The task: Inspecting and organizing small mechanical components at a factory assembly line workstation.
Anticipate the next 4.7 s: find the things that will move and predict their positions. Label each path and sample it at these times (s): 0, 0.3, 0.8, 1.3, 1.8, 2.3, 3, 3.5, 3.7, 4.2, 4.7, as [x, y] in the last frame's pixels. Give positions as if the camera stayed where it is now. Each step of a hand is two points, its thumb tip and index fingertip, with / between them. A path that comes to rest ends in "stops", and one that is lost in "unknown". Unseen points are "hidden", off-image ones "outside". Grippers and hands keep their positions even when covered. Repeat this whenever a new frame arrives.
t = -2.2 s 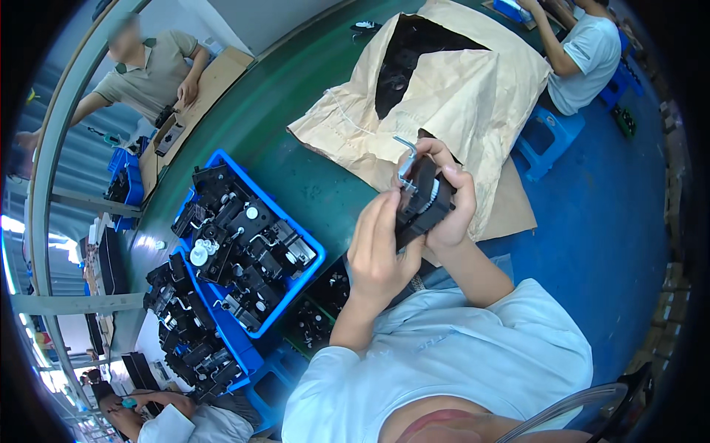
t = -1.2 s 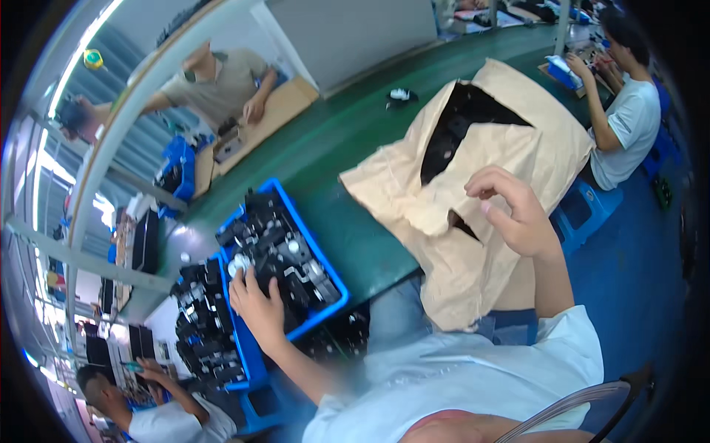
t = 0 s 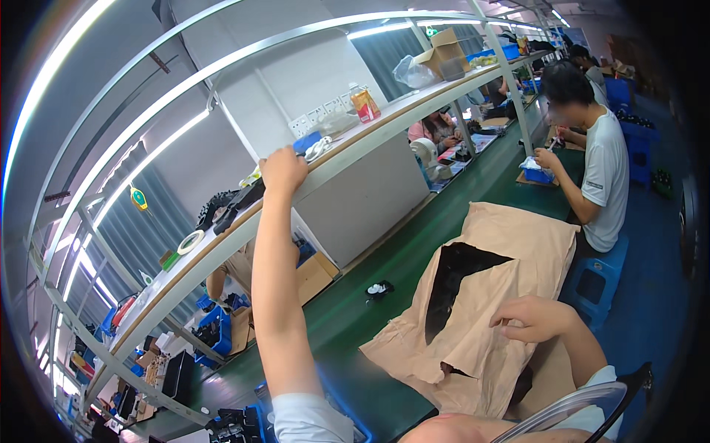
small metal blade: hidden hidden hidden [475, 286] [458, 319] [565, 318] [571, 320] [571, 314] [569, 309] [561, 322] [545, 300]
black base with white gears: [379, 290] [379, 290] [379, 290] [379, 290] [379, 290] [324, 337] [351, 357] stops
black base with white gears: [279, 417] [279, 417] [279, 417] [279, 417] [279, 417] [279, 417] [279, 417] [275, 419] [274, 419] [315, 401] [387, 385]
left hand: [297, 158]/[293, 156] [327, 135]/[333, 133] [330, 131]/[328, 131] [466, 297]/[466, 296] [450, 322]/[451, 316] [321, 346]/[316, 330] [331, 364]/[318, 356] [269, 436]/[264, 411] [267, 437]/[266, 411] [313, 425]/[297, 398] [385, 388]/[378, 373]
right hand: [507, 330]/[497, 324] [499, 338]/[488, 332] [544, 348]/[537, 343] [469, 310]/[466, 292] [449, 333]/[451, 328] [552, 330]/[549, 336] [564, 329]/[557, 333] [565, 322]/[559, 326] [559, 324]/[553, 327] [546, 336]/[547, 334] [549, 313]/[547, 308]

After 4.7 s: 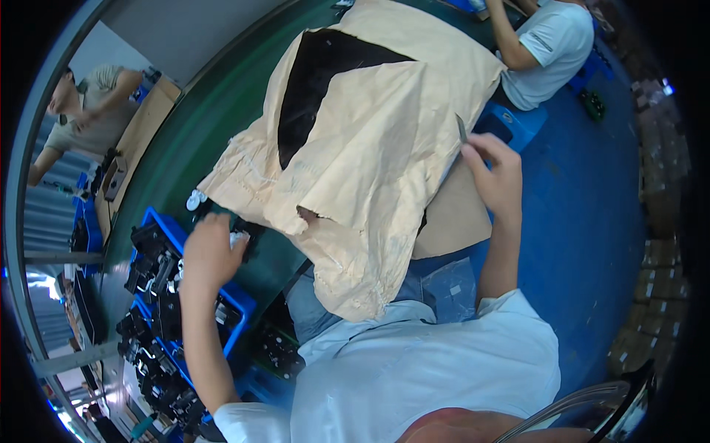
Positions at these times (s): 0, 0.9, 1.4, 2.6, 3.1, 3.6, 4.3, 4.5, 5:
brown paper sack of black parts: [355, 144] [365, 137] [370, 134] [353, 146] [350, 137] [351, 143] [351, 144] [347, 144] [366, 157]
small metal blade: [461, 130] [419, 63] [456, 85] [414, 222] [367, 211] [404, 229] [420, 236] [399, 216] hidden
left hand: [240, 240]/[227, 219] [404, 68]/[384, 66] [393, 45]/[388, 44] [347, 207]/[306, 233] [351, 192]/[342, 199] [369, 199]/[360, 204] [368, 189]/[359, 191] [396, 196]/[384, 196] [515, 258]/[522, 247]
right hand: [466, 148]/[464, 140] [436, 66]/[427, 66] [471, 93]/[461, 92] [443, 232]/[438, 221] [396, 222]/[383, 215] [423, 250]/[418, 241] [439, 255]/[433, 249] [422, 234]/[412, 228] [455, 257]/[454, 245]

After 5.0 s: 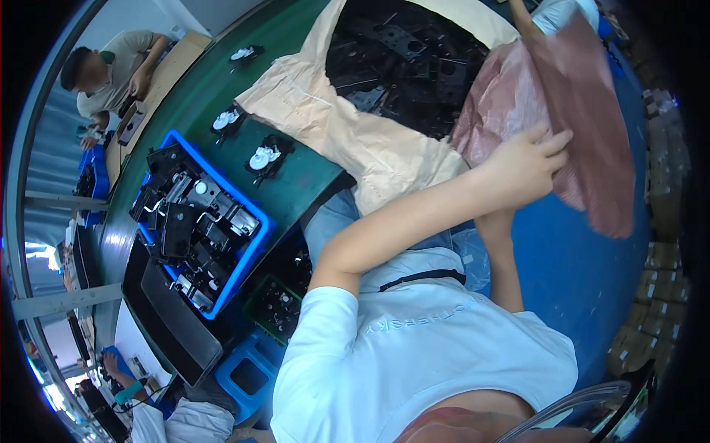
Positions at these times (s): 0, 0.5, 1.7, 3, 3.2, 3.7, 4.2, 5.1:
brown paper sack of black parts: [394, 100] [386, 85] [390, 94] [390, 94] [390, 94] [398, 82] [397, 63] [384, 71]
small metal blade: hidden hidden hidden hidden hidden [406, 177] [421, 159] [446, 128]
black base with white gears: [245, 55] [245, 55] [195, 112] hidden hidden hidden hidden [226, 121]
left hand: [541, 175]/[546, 165] [491, 151]/[486, 143] [190, 131]/[184, 132] [238, 112]/[227, 100] [274, 96]/[257, 85] [296, 69]/[288, 67] [303, 37]/[300, 33] [396, 180]/[381, 139]
right hand: [481, 186]/[481, 174] [487, 216]/[485, 206] [495, 161]/[492, 164] [504, 85]/[503, 84] [499, 94]/[497, 94] [421, 178]/[419, 173] [391, 159]/[391, 153] [456, 136]/[455, 128]

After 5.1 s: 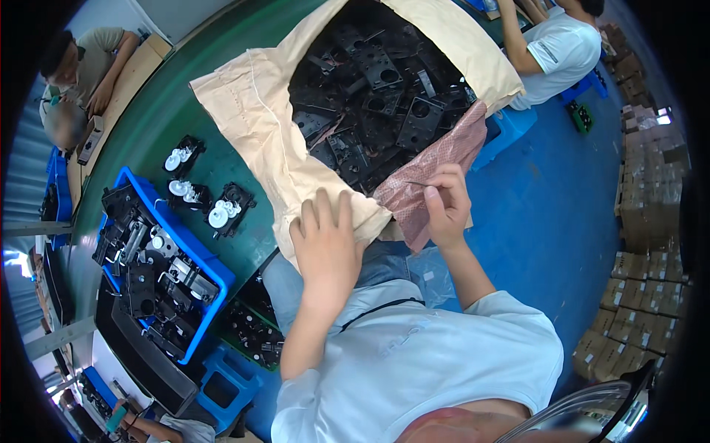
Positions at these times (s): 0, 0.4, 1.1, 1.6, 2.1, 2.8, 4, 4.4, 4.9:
black base with white gears: outside outside outside outside outside [271, 25] [221, 76] [240, 202] [234, 201]
black plastic gearbox cover: hidden hidden hidden hidden hidden [316, 106] [398, 121] [305, 175] [276, 181]
left hand: [358, 235]/[344, 193] [349, 224]/[342, 193] [377, 230]/[381, 210] [372, 222]/[373, 207] [224, 80]/[219, 72] [264, 45]/[256, 44] [191, 73]/[197, 76] [193, 164]/[220, 171] [194, 165]/[218, 173]
right hand: [426, 193]/[427, 186] [427, 194]/[425, 189] outside unknown

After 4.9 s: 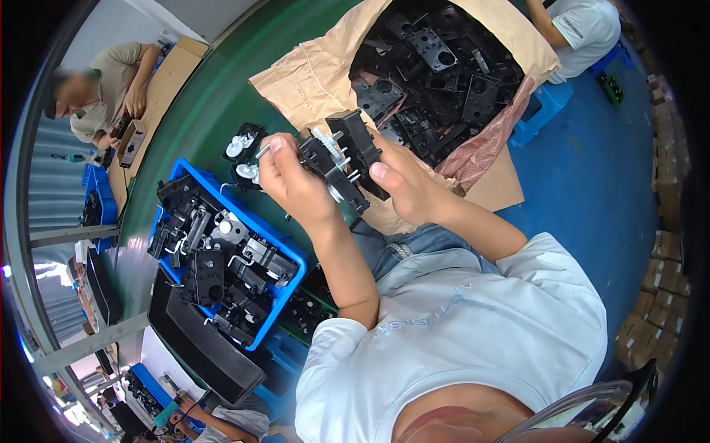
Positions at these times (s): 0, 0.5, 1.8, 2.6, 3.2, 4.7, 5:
black base with white gears: [332, 168] [334, 162] [339, 167] [333, 192] [150, 295] hidden hidden
black plastic gearbox cover: [361, 153] [359, 148] [366, 155] [352, 180] [169, 273] hidden hidden
left hand: [273, 142]/[298, 149] [275, 136]/[299, 145] [294, 140]/[317, 149] [303, 177]/[314, 166] [192, 270]/[170, 274] [156, 249]/[148, 265] [214, 198]/[211, 186]
right hand: [373, 169]/[343, 126] [373, 163]/[346, 122] [378, 158]/[350, 140] [370, 198]/[344, 143] [399, 188]/[333, 162] [480, 119]/[468, 104] [447, 115]/[441, 99]

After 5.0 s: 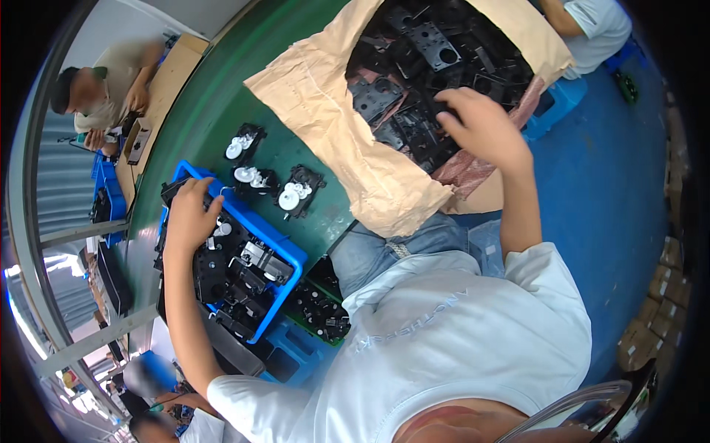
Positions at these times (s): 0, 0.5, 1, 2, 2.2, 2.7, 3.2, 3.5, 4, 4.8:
black base with white gears: [254, 179] [249, 178] [205, 230] [296, 232] [304, 235] [314, 231] [327, 229] [331, 232] [325, 249] [250, 324]
black plastic gearbox cover: hidden [418, 124] [411, 121] [342, 219] [335, 220] [339, 216] [346, 218] [343, 220] [340, 243] [263, 312]
left hand: [214, 200]/[212, 189] [222, 190]/[221, 187] [187, 262]/[187, 258] [253, 230]/[271, 230] [259, 223]/[279, 224] [272, 218]/[292, 220] [289, 212]/[307, 211] [292, 215]/[312, 217] [289, 233]/[306, 234] [226, 334]/[237, 324]
right hand: [448, 116]/[442, 99] [418, 132]/[423, 117] [410, 155]/[417, 126] [350, 223]/[323, 177] [342, 219]/[313, 181] [344, 214]/[316, 180] [348, 202]/[317, 182] [348, 211]/[314, 193] [340, 229]/[307, 212] [285, 302]/[255, 280]

